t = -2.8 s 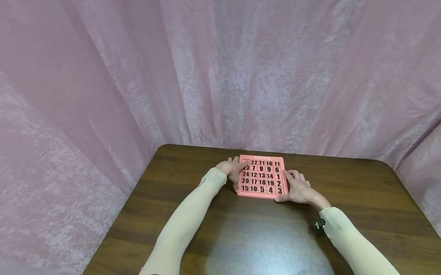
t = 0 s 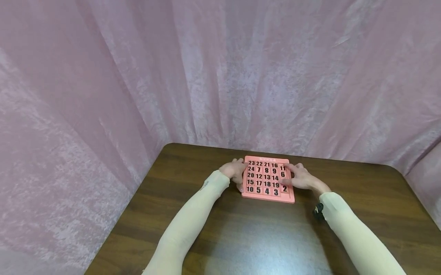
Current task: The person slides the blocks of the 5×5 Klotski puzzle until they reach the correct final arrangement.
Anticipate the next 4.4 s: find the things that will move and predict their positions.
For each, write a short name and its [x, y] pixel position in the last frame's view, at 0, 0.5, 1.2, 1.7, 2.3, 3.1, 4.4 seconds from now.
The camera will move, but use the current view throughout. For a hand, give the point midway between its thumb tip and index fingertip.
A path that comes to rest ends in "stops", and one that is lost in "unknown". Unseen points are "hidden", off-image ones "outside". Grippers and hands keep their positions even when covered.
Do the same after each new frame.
right hand: [280, 172] [281, 177] [282, 186] [283, 185] [283, 186] [287, 184] [283, 169]

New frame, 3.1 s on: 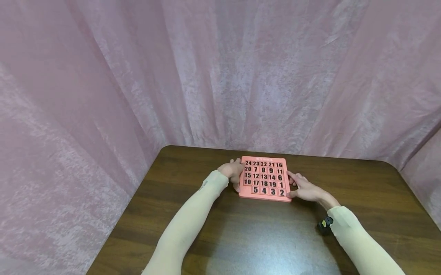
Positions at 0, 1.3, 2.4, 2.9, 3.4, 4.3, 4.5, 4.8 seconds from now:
right hand: [284, 183] [279, 168] [280, 168] [279, 170] [279, 175] [279, 175] [279, 176] [278, 172]

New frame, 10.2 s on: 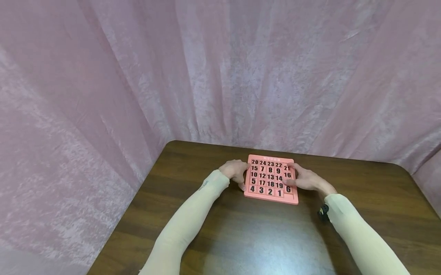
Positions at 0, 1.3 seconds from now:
right hand: [283, 171] [288, 186]

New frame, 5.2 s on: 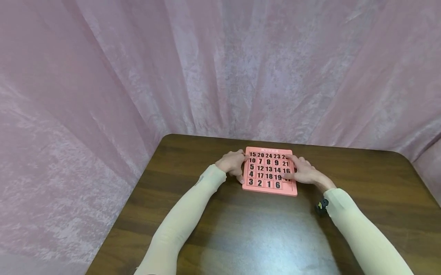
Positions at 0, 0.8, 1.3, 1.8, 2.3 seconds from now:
right hand: [281, 165] [282, 161] [282, 167] [285, 174] [286, 179]

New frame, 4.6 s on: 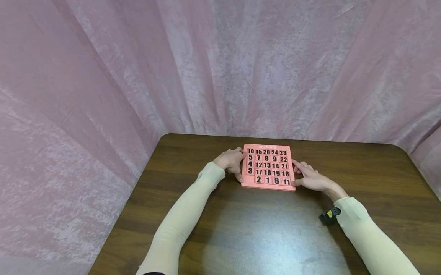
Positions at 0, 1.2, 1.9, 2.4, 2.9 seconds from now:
right hand: [288, 171] [284, 165] [280, 158] [281, 164] [284, 174]

